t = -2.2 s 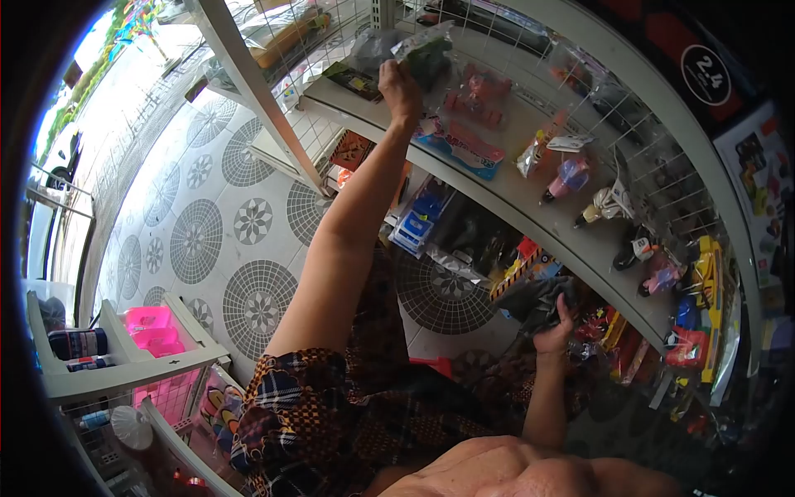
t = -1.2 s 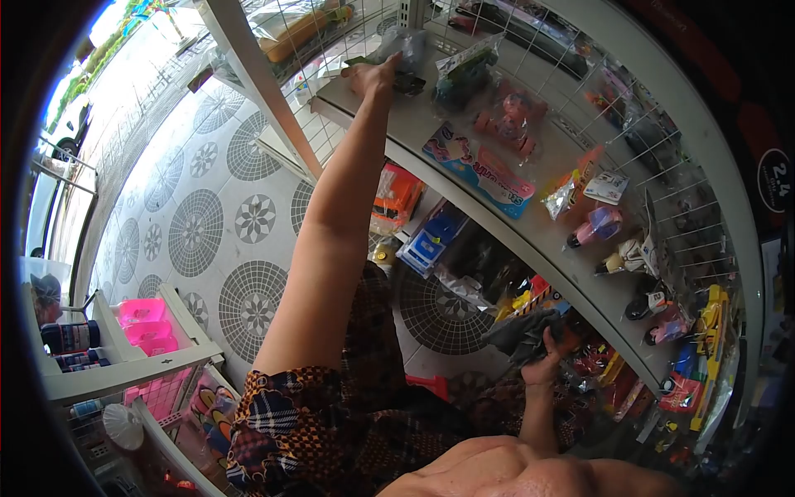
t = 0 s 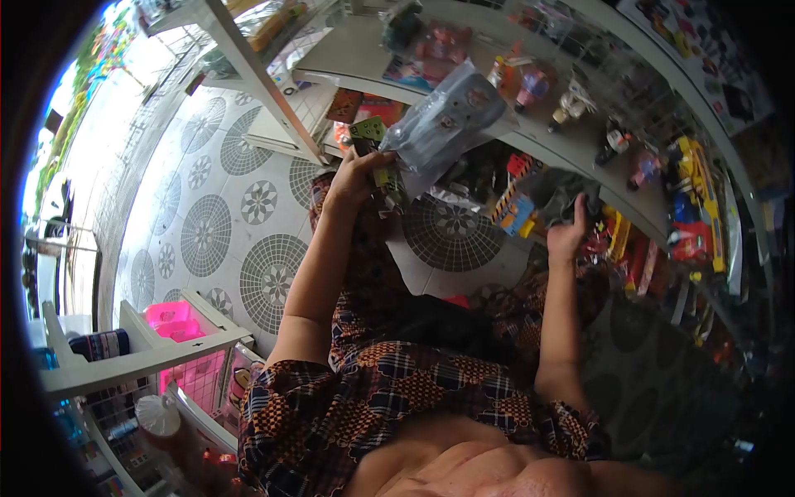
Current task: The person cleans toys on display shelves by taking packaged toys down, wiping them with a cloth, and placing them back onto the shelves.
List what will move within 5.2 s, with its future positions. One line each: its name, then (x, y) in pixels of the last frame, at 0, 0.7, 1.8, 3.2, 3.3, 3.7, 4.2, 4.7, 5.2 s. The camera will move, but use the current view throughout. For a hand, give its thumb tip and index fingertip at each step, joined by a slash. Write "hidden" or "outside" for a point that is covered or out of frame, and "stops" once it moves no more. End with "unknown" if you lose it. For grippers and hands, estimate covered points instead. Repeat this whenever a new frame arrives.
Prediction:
gray cleaning cloth: (559, 196) (588, 213) (534, 211) (525, 232) (523, 237) (513, 235) (479, 208) (463, 199) (465, 200)
bagged gray toy with green header card: (435, 130) (524, 204) (314, 63) (344, 47) stops
packaged pink and orange dump truck: (368, 117) (368, 117) (368, 117) (368, 117) (368, 117) (368, 117) (371, 132) (355, 135) (308, 188)
left hand: (387, 152)/(392, 144) (481, 208)/(485, 206) (292, 90)/(298, 84) (396, 123)/(375, 117) (392, 129)/(369, 124) (363, 122)/(329, 123) (361, 115)/(333, 113) (324, 134)/(319, 139) (276, 158)/(269, 160)
right hand: (580, 199)/(577, 184) (590, 206)/(591, 196) (564, 205)/(548, 186) (538, 219)/(527, 211) (541, 224)/(529, 215) (527, 221)/(520, 212) (493, 190)/(485, 188) (477, 184)/(466, 183) (480, 185)/(468, 180)

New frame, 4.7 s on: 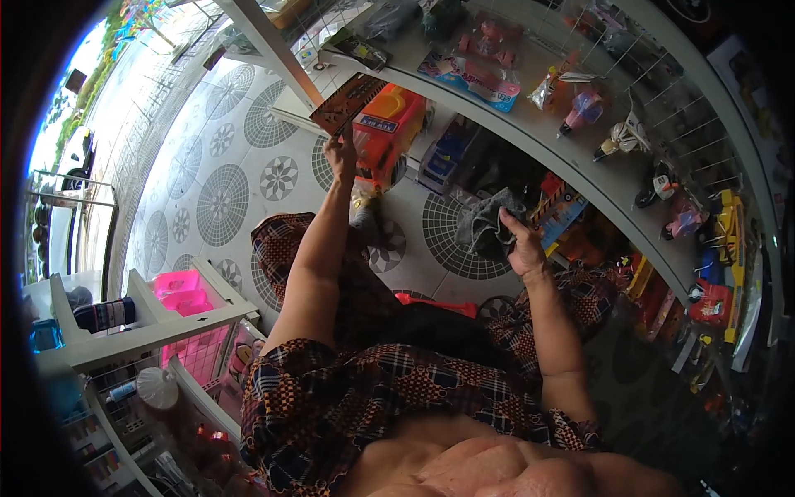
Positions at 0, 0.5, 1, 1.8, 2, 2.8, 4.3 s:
gray cleaning cloth: (489, 224) (491, 224) (559, 190) (334, 267) (338, 261) (365, 283) (406, 211)
packaged pink and orange dump truck: (383, 129) (321, 202) (260, 364) (415, 310) (417, 284) (416, 277) (357, 302)
left hand: (349, 125)/(344, 128) (290, 155)/(283, 154) (166, 271)/(167, 255) (304, 196)/(314, 190) (293, 192)/(306, 182) (314, 158)/(332, 151) (284, 241)/(267, 229)
right hand: (506, 211)/(496, 205) (510, 213)/(498, 201) (587, 207)/(577, 180) (339, 302)/(333, 256) (342, 305)/(322, 268) (391, 301)/(363, 286) (410, 242)/(390, 193)

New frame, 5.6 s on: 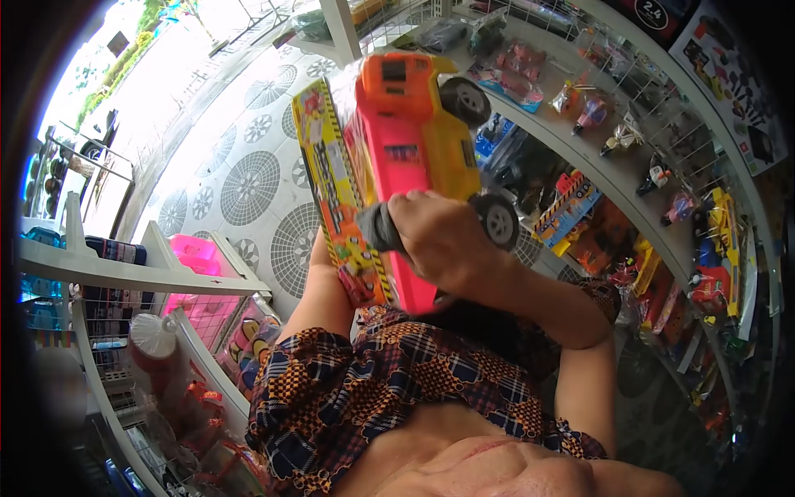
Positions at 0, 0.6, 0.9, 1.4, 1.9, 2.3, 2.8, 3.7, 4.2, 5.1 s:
gray cleaning cloth: (380, 226) (388, 156) (423, 106) (483, 246) (524, 155) hidden hidden (553, 187) (560, 229) (548, 237)
packaged pink and orange dump truck: hidden hidden hidden hidden (425, 180) (461, 162) (447, 166) (429, 147) (350, 152) (414, 109)
right hand: (406, 230)/(409, 211) (397, 190)/(370, 148) (426, 140)/(421, 102) (498, 281)/(474, 252) (512, 202)/(521, 173) (532, 188)/(539, 165) (530, 179)/(530, 165) (582, 177)/(564, 163) (590, 217)/(574, 208) (578, 224)/(559, 217)

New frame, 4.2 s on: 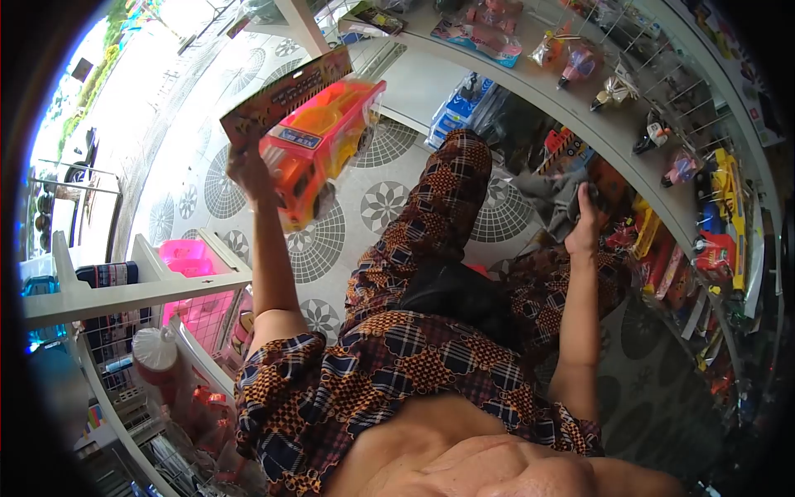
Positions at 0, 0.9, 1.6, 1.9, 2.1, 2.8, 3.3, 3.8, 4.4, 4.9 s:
gray cleaning cloth: (554, 199) (542, 207) (520, 209) (519, 209) (517, 215) (515, 216) (527, 219) (532, 203) (551, 184) (578, 132)
packaged pink and orange dump truck: (313, 139) (379, 74) (383, 72) (382, 72) (383, 77) (416, 73) stops
packaged blue police carrier truck: (460, 109) (460, 109) (460, 109) (460, 109) (460, 109) (460, 109) (465, 130) (458, 116) (445, 137) (494, 157)
left hand: (254, 131)/(251, 131) (348, 77)/(344, 77) (360, 73)/(360, 70) (357, 71)/(354, 69) (354, 70)/(353, 69) (434, 104)/(430, 100) (474, 128)/(448, 106) (433, 119)/(417, 109) (377, 124)/(387, 121) (408, 96)/(417, 98)
right hand: (587, 185)/(569, 175) (574, 192)/(553, 185) (549, 191)/(530, 190) (548, 190)/(529, 189) (545, 193)/(526, 193) (534, 197)/(521, 195) (543, 207)/(531, 207) (552, 189)/(536, 186) (577, 171)/(568, 162) (561, 139)/(586, 114)

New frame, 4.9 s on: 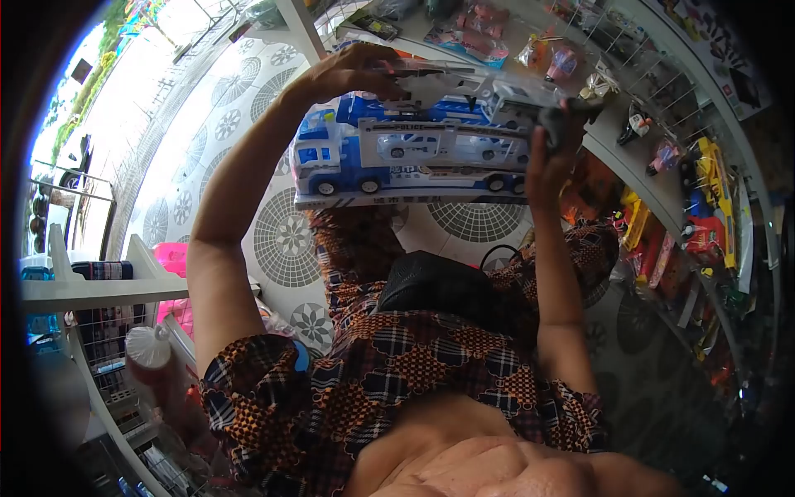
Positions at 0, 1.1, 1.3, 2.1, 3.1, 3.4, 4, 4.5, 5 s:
gray cleaning cloth: (556, 122) (433, 166) (481, 198) (497, 162) (427, 172) (545, 170) (580, 202) (606, 229) (577, 215)
packaged blue police carrier truck: (416, 139) (519, 147) (508, 142) (552, 166) (501, 196) (517, 192) (554, 159) (429, 110) (388, 146)
left hand: (389, 94)/(398, 96) (470, 91)/(487, 86) (475, 99)/(495, 74) (477, 177)/(489, 124) (475, 277)/(504, 268) (478, 272)/(506, 258) (487, 220)/(505, 174) (332, 131)/(306, 93) (353, 144)/(334, 134)
right hand: (540, 130)/(564, 105) (458, 208)/(427, 185) (504, 232)/(482, 214) (498, 191)/(502, 147) (438, 206)/(414, 179) (546, 183)/(538, 166) (615, 251)/(613, 240) (633, 232)/(623, 214) (605, 212)/(596, 201)

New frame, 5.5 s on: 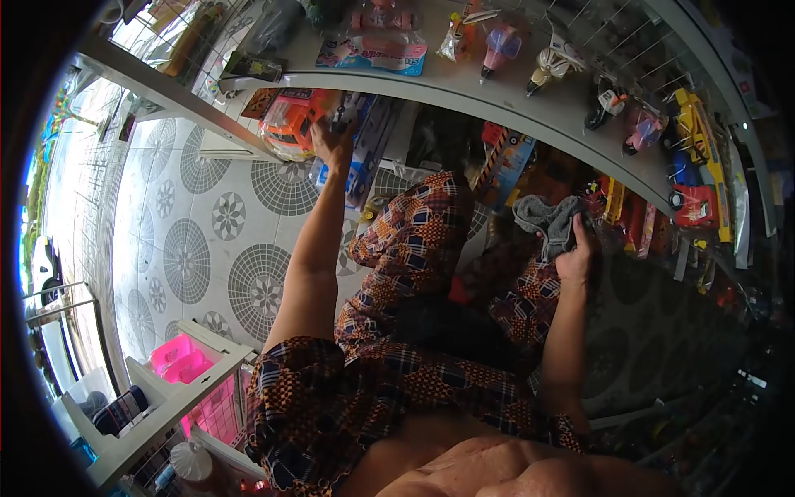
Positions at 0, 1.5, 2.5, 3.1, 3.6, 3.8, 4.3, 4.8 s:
gray cleaning cloth: (548, 221) (570, 238) (561, 222) (543, 207) (634, 234) (649, 256) (663, 266) (493, 199)
packaged blue police carrier truck: (355, 147) (382, 130) stops
large bagged dark green military truck: (435, 142) (448, 145) (443, 131) (423, 250) (485, 411) (510, 421) (620, 425) (619, 315)
left hand: (354, 122)/(324, 114) (436, 181)/(422, 188) (410, 152)/(409, 146) (342, 216)/(348, 206) (349, 218)/(362, 208) (354, 209)/(366, 197) (492, 181)/(506, 185) (488, 186)/(505, 180)
right hand: (580, 217)/(572, 205) (595, 240)/(587, 229) (591, 224)/(580, 212) (573, 205)/(565, 189) (655, 255)/(651, 228) (662, 281)/(665, 259) (672, 277)/(669, 253) (483, 234)/(501, 199)

